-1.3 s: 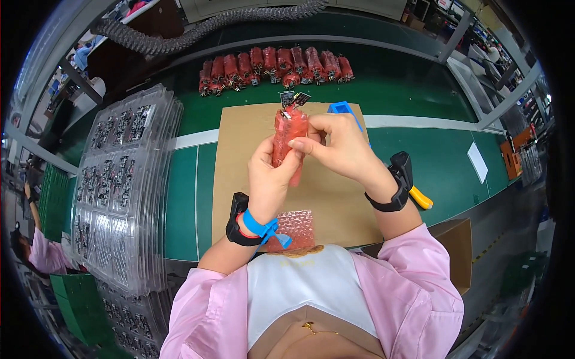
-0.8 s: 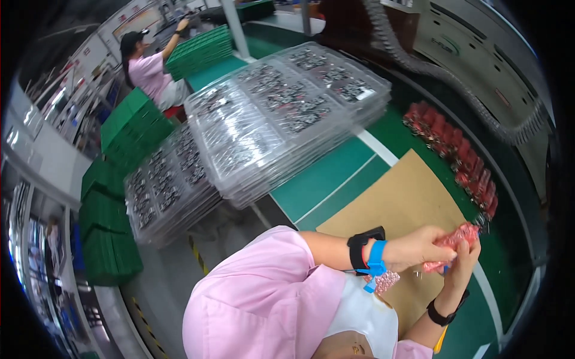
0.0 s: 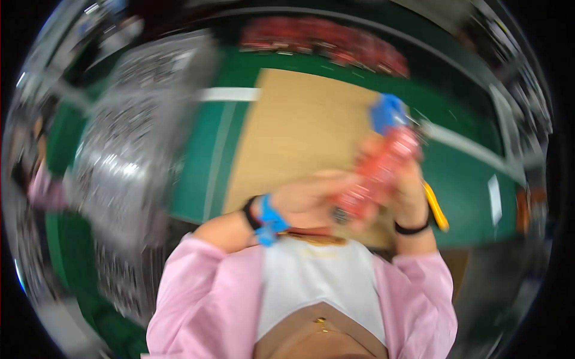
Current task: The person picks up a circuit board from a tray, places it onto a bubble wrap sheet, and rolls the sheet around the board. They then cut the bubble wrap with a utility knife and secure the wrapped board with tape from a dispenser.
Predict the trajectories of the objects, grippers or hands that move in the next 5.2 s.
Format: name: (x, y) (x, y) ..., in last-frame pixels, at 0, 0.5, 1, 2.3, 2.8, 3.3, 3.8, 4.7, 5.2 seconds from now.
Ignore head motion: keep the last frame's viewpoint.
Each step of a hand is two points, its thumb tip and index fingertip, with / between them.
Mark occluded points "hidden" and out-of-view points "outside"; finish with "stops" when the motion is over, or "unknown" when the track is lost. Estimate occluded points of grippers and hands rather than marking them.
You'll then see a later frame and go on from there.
circuit board rolled in red bubble wrap: (377, 175) (398, 142) (398, 133) (373, 135) (352, 134) (340, 135) (341, 175) (310, 163) (320, 149)
small piece of clear tape: hidden hidden (415, 159) hidden (370, 171) (378, 171) hidden hidden hidden
left hand: (350, 171)/(378, 193) (398, 138)/(403, 150) (399, 130)/(406, 141) (387, 178)/(368, 144) (319, 136)/(363, 149) (300, 124)/(354, 138) (323, 184)/(349, 170) (292, 175)/(339, 167) (311, 171)/(328, 148)
right hand: (397, 173)/(366, 147) (410, 142)/(407, 146) (416, 167)/(411, 170) (396, 171)/(394, 177) (396, 169)/(379, 169) (388, 172)/(379, 173) (383, 192)/(374, 187) (351, 188)/(354, 143) (359, 185)/(348, 142)

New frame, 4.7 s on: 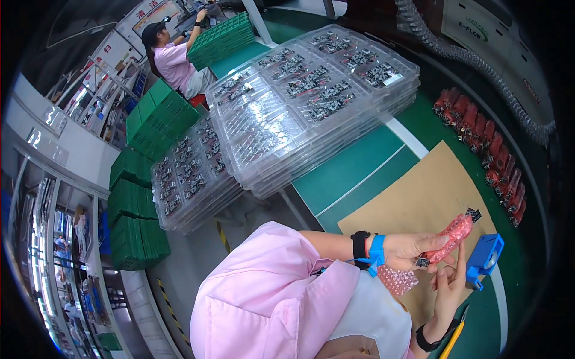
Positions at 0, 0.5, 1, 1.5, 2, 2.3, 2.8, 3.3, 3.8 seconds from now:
circuit board rolled in red bubble wrap: (449, 238) (451, 234) (456, 228) (449, 222) (442, 222) (437, 232) (452, 195) (456, 212) (448, 207)
small piece of clear tape: hidden hidden (464, 247) hidden hidden hidden (466, 209) (467, 218) hidden
left hand: (444, 238)/(455, 251) (441, 242)/(451, 236) (452, 223)/(458, 228) (443, 218)/(452, 224) (432, 215)/(451, 231) (425, 224)/(445, 245) (447, 199)/(457, 191) (454, 222)/(461, 215) (442, 235)/(447, 213)
right hand: (443, 269)/(463, 245) (444, 272)/(463, 241) (454, 262)/(474, 234) (450, 256)/(464, 228) (473, 260)/(471, 238) (473, 264)/(474, 247) (476, 223)/(461, 210) (480, 216)/(474, 214) (449, 224)/(447, 228)

